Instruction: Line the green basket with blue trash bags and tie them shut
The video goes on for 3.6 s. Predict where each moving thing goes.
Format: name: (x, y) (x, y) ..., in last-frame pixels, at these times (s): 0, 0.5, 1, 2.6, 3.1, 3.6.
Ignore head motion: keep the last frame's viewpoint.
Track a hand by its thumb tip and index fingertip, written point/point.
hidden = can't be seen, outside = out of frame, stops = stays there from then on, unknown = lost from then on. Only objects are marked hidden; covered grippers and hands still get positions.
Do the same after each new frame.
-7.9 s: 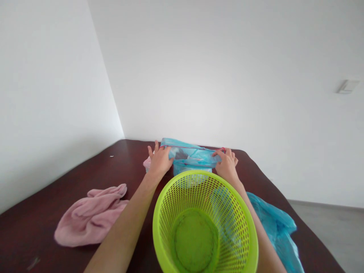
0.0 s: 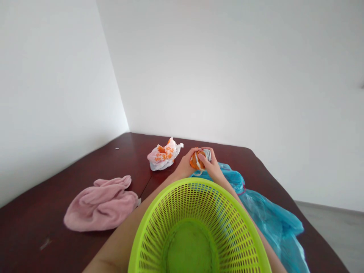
blue drawstring trash bag: (230, 177) (230, 177) (230, 177) (217, 171) (239, 169) (241, 188)
small crumpled white and orange plastic bag: (200, 159) (200, 159) (186, 146) hidden hidden (176, 166)
left hand: (204, 167)/(201, 152) (203, 175)/(200, 151) (187, 155)/(184, 138) unknown
right hand: (199, 155)/(201, 150) (196, 155)/(197, 153) (206, 151)/(200, 155) (232, 174)/(236, 174) (252, 160)/(256, 160) (269, 206)/(268, 207)

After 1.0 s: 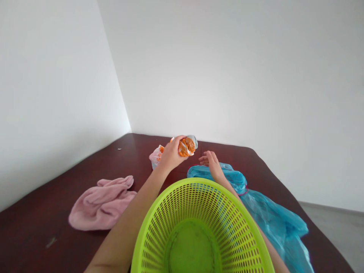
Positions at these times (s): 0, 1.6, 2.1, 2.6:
blue drawstring trash bag: (225, 176) (219, 171) (240, 169) (244, 188)
small crumpled white and orange plastic bag: (187, 146) hidden hidden (178, 166)
right hand: (207, 151)/(202, 155) (234, 174)/(238, 174) (254, 160)/(258, 160) (272, 207)/(271, 208)

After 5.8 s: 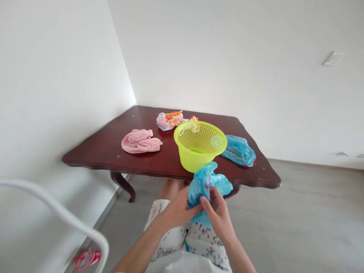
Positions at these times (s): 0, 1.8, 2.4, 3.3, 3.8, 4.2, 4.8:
blue drawstring trash bag: (207, 188) (203, 191) (221, 189) (211, 200) (214, 192) (211, 186) (207, 189)
left hand: (206, 205)/(207, 184) (173, 165)/(181, 163) (207, 180)/(209, 176) (194, 174)/(196, 173) (206, 185)/(204, 178) (182, 165)/(184, 164) (205, 178)/(210, 186)
right hand: (205, 195)/(204, 191) (220, 182)/(222, 192) (237, 176)/(240, 171) (223, 178)/(231, 180) (229, 168)/(230, 179) (238, 178)/(244, 179) (227, 188)/(233, 188)

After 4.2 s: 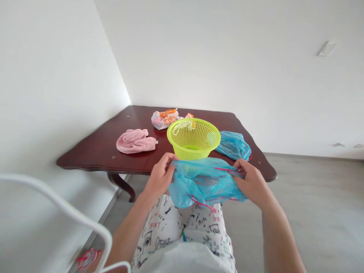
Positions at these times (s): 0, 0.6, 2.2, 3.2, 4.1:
blue drawstring trash bag: (205, 183) (200, 187) (202, 188) (190, 173) (209, 102)
left hand: (174, 164)/(177, 162) (196, 176)/(202, 183) (196, 178)/(193, 167) (125, 145)/(129, 143) (173, 55)/(187, 85)
right hand: (231, 174)/(236, 174) (219, 184)/(223, 184) (212, 163)/(205, 166) (270, 146)/(271, 152) (254, 102)/(256, 95)

